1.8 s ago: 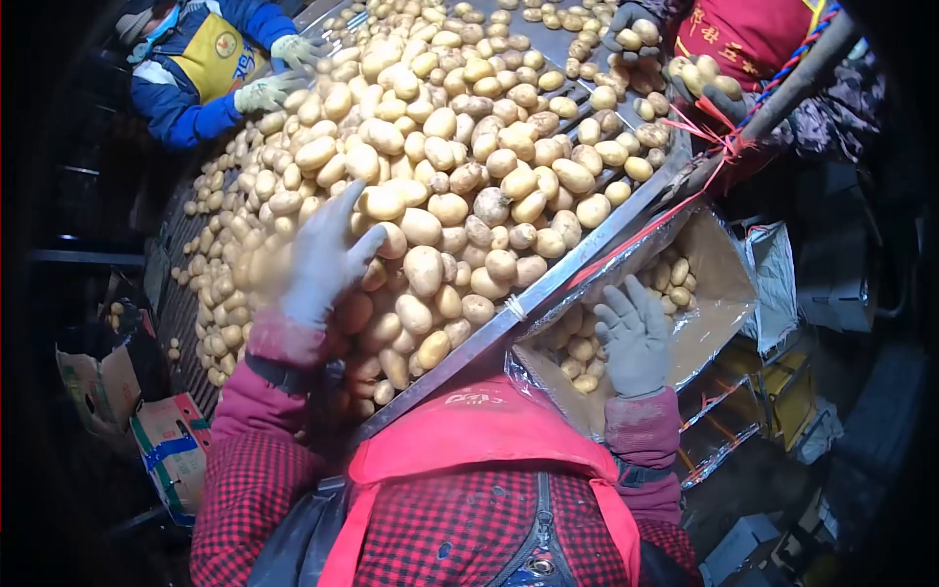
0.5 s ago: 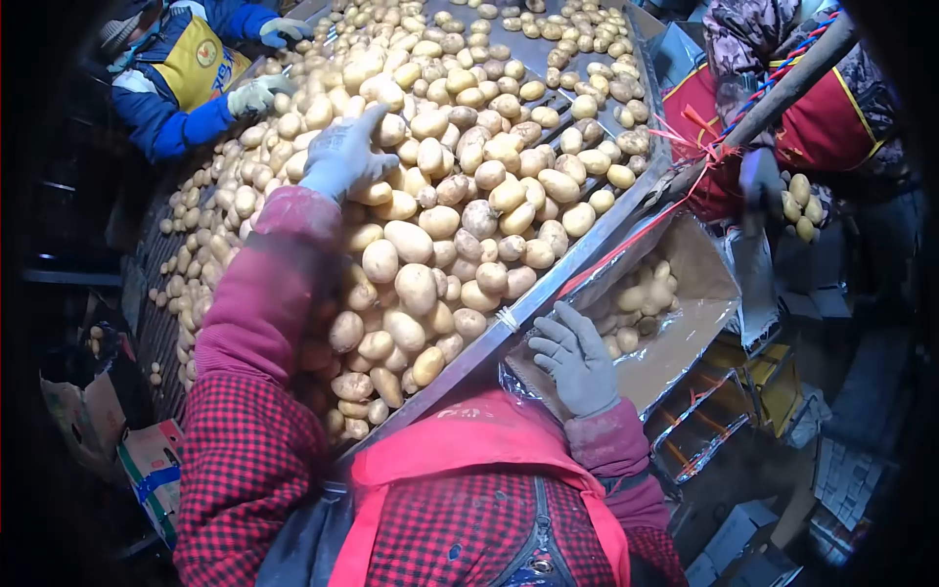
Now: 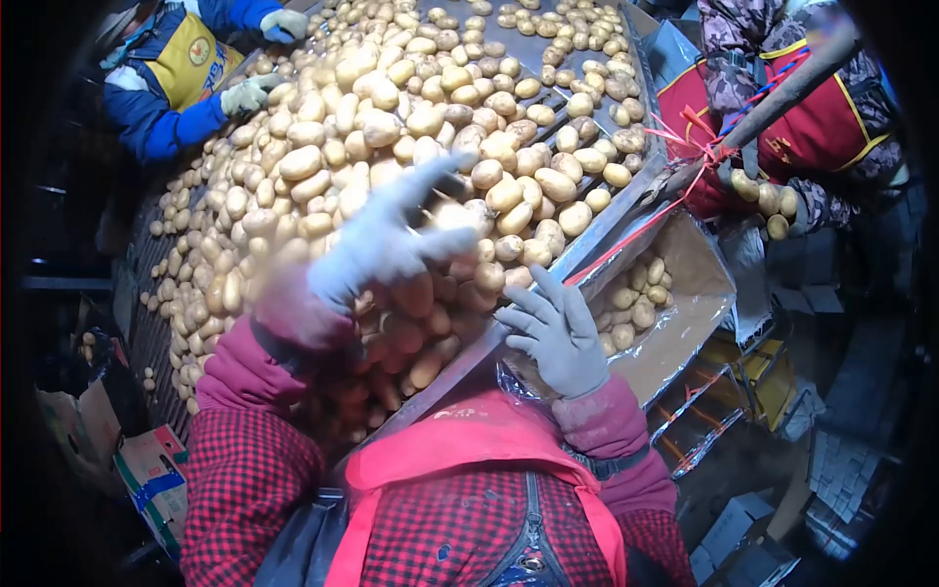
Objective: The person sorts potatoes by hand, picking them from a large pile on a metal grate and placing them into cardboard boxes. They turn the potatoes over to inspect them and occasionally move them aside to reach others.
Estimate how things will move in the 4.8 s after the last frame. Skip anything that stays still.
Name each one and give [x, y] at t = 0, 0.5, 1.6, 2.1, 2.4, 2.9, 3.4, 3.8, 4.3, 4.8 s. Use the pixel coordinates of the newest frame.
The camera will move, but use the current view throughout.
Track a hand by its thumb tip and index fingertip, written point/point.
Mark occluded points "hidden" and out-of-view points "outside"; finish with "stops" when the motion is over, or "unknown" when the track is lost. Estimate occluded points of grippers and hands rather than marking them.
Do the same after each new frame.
round yellow potato: [458, 220] [538, 344] [537, 360] [548, 356] [552, 366] [603, 365] hidden hidden hidden hidden
oval tan potato: hidden hidden hidden [469, 136] [545, 223] [625, 333] hidden hidden hidden hidden
left hand: [460, 225]/[453, 151] [390, 141]/[394, 113] [430, 124]/[419, 110] [444, 132]/[457, 124] [539, 223]/[551, 202] [461, 332]/[455, 266] [430, 311]/[420, 251] [434, 281]/[427, 236] [492, 366]/[498, 309] [410, 180]/[404, 155]
right hand: [544, 318]/[535, 274] [513, 351]/[521, 317] [522, 358]/[523, 323] [532, 362]/[538, 312] [541, 375]/[549, 316] [642, 337]/[613, 315] [625, 333]/[626, 307] [545, 308]/[523, 284] [484, 360]/[498, 291] [520, 327]/[500, 287]

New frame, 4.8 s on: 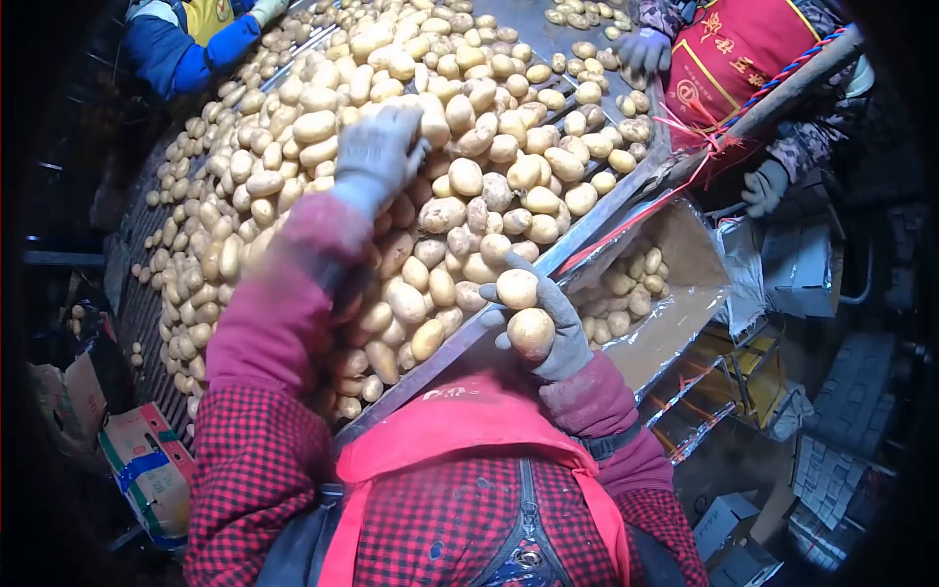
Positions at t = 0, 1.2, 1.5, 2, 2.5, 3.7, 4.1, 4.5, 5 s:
round tan potato: [531, 333] [586, 339] [576, 337] [581, 331] [595, 334] hidden hidden hidden hidden
small oval potato: [516, 289] [560, 305] [549, 303] [554, 296] [572, 297] hidden hidden hidden hidden
large yellow potato: hidden hidden hidden [408, 132] [502, 220] [596, 354] [606, 355] [614, 345] [703, 414]
left hand: [425, 147]/[420, 122] [417, 171]/[405, 131] [422, 162]/[400, 120] [417, 141]/[405, 86] [497, 213]/[510, 177] [571, 341]/[574, 309] [593, 332]/[598, 309] [596, 340]/[602, 311] [567, 308]/[593, 280]
right hand: [532, 292]/[511, 255] [626, 283]/[573, 269] [609, 285]/[554, 275] [619, 278]/[563, 263] [640, 289]/[585, 265] [622, 354]/[580, 338] [640, 356]/[589, 341] [644, 349]/[607, 326] [691, 416]/[704, 408]

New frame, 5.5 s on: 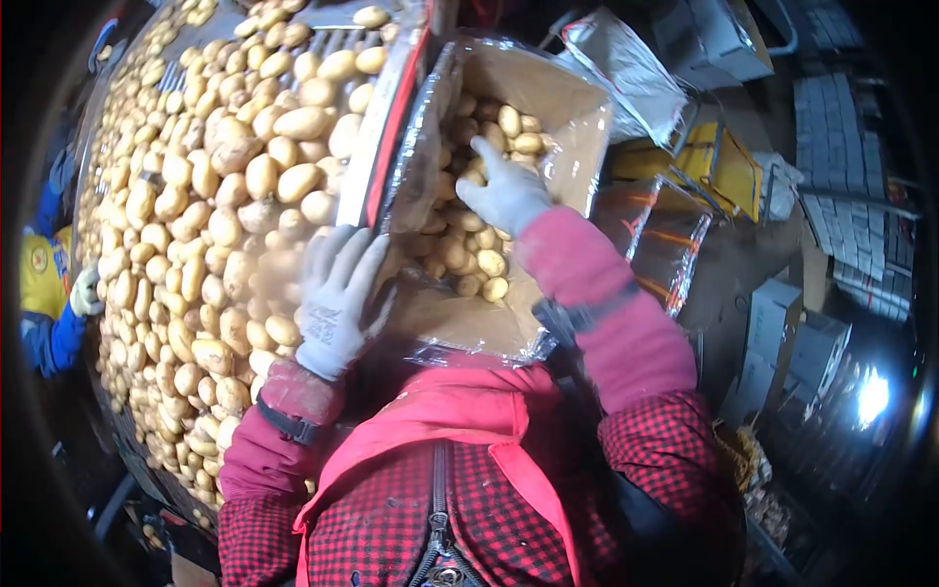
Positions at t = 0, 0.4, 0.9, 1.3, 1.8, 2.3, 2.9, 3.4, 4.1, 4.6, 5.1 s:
pale round potato: hidden hidden [525, 196] [521, 209] [492, 268] hidden hidden hidden hidden hidden hidden
small pale potato: hidden hidden hidden hidden hidden hidden hidden [147, 347] [260, 359] [548, 239] [450, 305]
left hand: [385, 284]/[383, 236] [381, 287]/[374, 238] [383, 282]/[382, 238] [380, 281]/[383, 240] [375, 281]/[377, 245] [332, 395]/[306, 372] [230, 402]/[198, 377] [149, 360]/[146, 319] [256, 397]/[242, 328] [256, 327]/[230, 282] [241, 300]/[226, 262]
right hand: [472, 186]/[485, 158] [452, 185]/[458, 177] [571, 156]/[494, 161] [545, 173]/[490, 185] [499, 231]/[468, 252] [403, 300]/[388, 288] [273, 401]/[235, 386] [258, 394]/[234, 367] [265, 387]/[262, 322] [530, 267]/[529, 216] [468, 269]/[434, 260]

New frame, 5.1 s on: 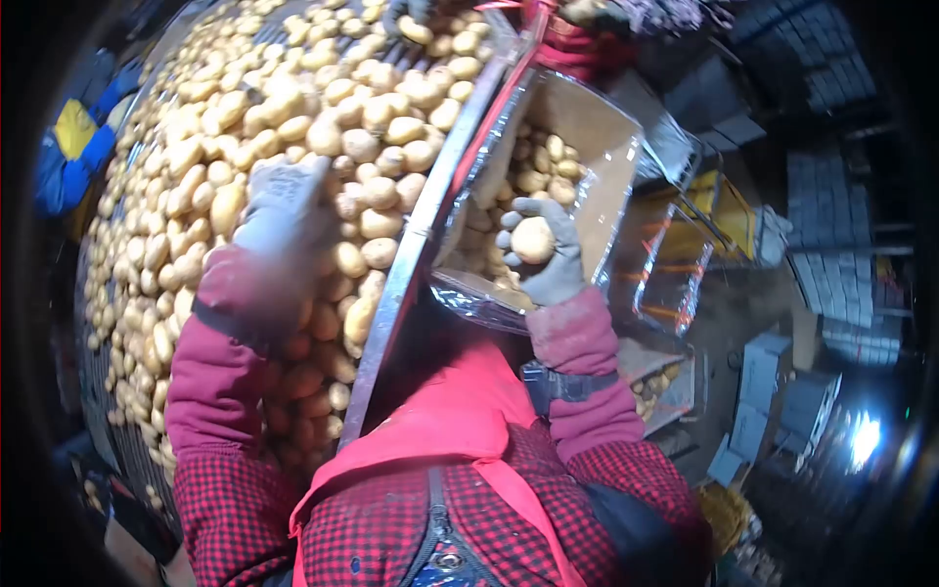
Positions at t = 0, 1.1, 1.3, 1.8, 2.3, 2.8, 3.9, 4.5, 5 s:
blemished oval potato: hidden [421, 228] [402, 234] [372, 240] [382, 245] [398, 246] stops
left hand: [322, 210]/[323, 168] [363, 210]/[373, 153] [290, 177]/[285, 135] [304, 115]/[302, 70] [246, 115]/[242, 99] [288, 74]/[291, 51] [226, 147]/[220, 125] [288, 108]/[272, 96] [308, 114]/[309, 120]
right hand: [557, 205]/[523, 204] [413, 234]/[409, 172] [405, 200]/[374, 201] [358, 261]/[348, 203] [369, 261]/[350, 205] [396, 183]/[361, 189] stops

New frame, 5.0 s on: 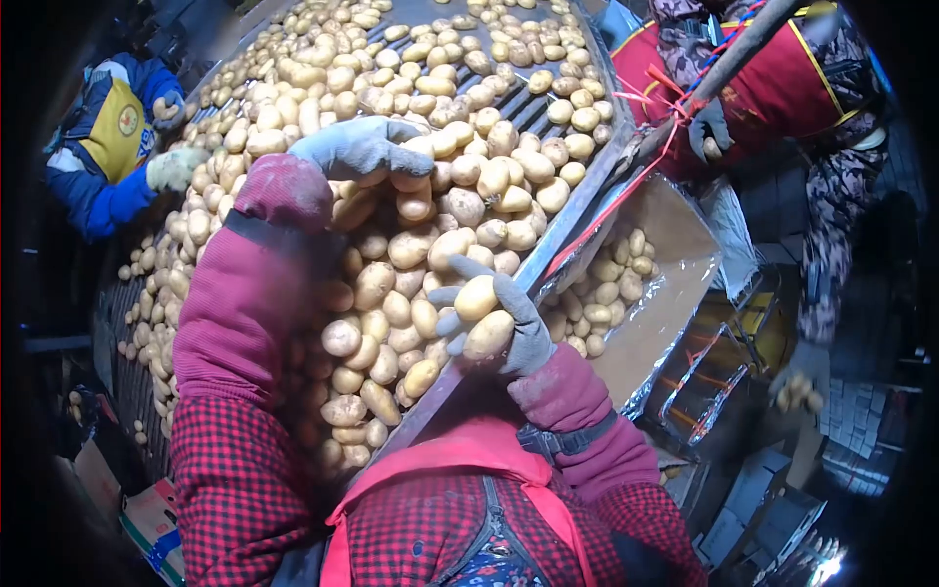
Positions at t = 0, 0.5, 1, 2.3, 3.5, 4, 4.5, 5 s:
blemished oval potato: [489, 338] [540, 348] hidden hidden hidden hidden hidden hidden
smooth yellow potato: [477, 298] [539, 309] hidden hidden hidden hidden hidden hidden
pale oval potato: [414, 158] [456, 229] hidden hidden hidden hidden hidden hidden
oval yellow potato: hidden hidden hidden hidden [479, 290] [639, 395] [674, 406] [665, 426]
left hand: [429, 173]/[426, 175] [475, 241]/[482, 234] [595, 320]/[597, 265] [313, 265]/[304, 224] [437, 303]/[443, 243] [441, 309]/[467, 268] [443, 309]/[464, 267] [437, 306]/[459, 266]
right hand: [507, 277]/[454, 263] [577, 299]/[534, 269] [639, 349]/[623, 332] [445, 364]/[449, 296] [496, 287]/[470, 273] [663, 398]/[634, 371] [664, 411]/[689, 392] [682, 430]/[667, 413]

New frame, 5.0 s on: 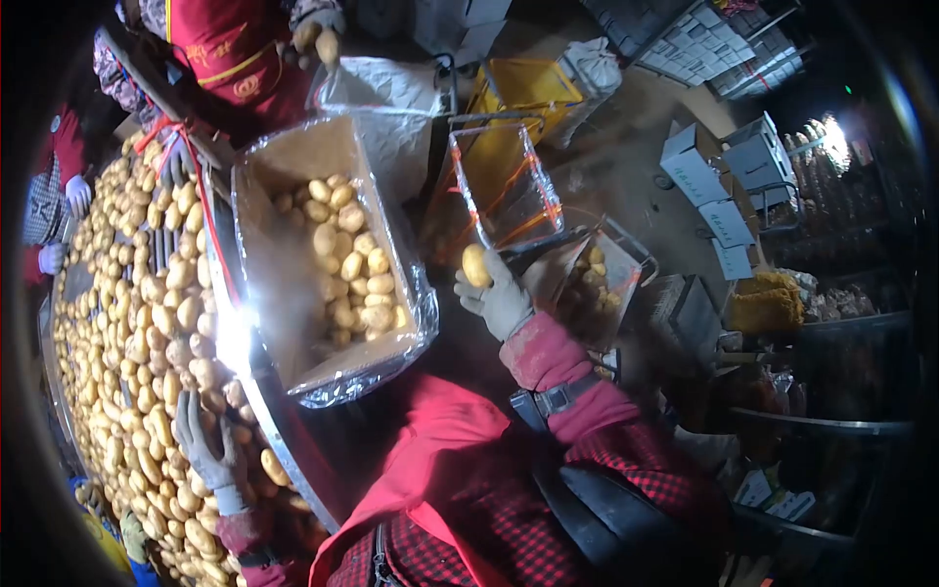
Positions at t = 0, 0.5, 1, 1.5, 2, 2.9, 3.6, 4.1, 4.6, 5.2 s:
oval yellow potato: [477, 266] [557, 89] hidden hidden hidden hidden hidden hidden hidden hidden
oblong yellow potato: hidden hidden hidden hidden hidden hidden hidden [210, 457] [201, 477] [216, 483]
left hand: [218, 424]/[192, 395] [222, 431]/[190, 399] [219, 427]/[183, 397] [180, 487]/[142, 476] [187, 496]/[152, 490] [151, 455]/[127, 438] [214, 473]/[174, 453] [182, 523]/[155, 523] [188, 516]/[153, 513] [198, 574]/[180, 570]
right hand: [489, 251]/[470, 253] [550, 136]/[526, 143] [429, 255]/[410, 250] [269, 319]/[259, 320] [201, 426]/[191, 414] [209, 430]/[197, 421] [198, 439]/[193, 424] [179, 432]/[194, 452] [179, 471]/[179, 456] [185, 465]/[203, 479]

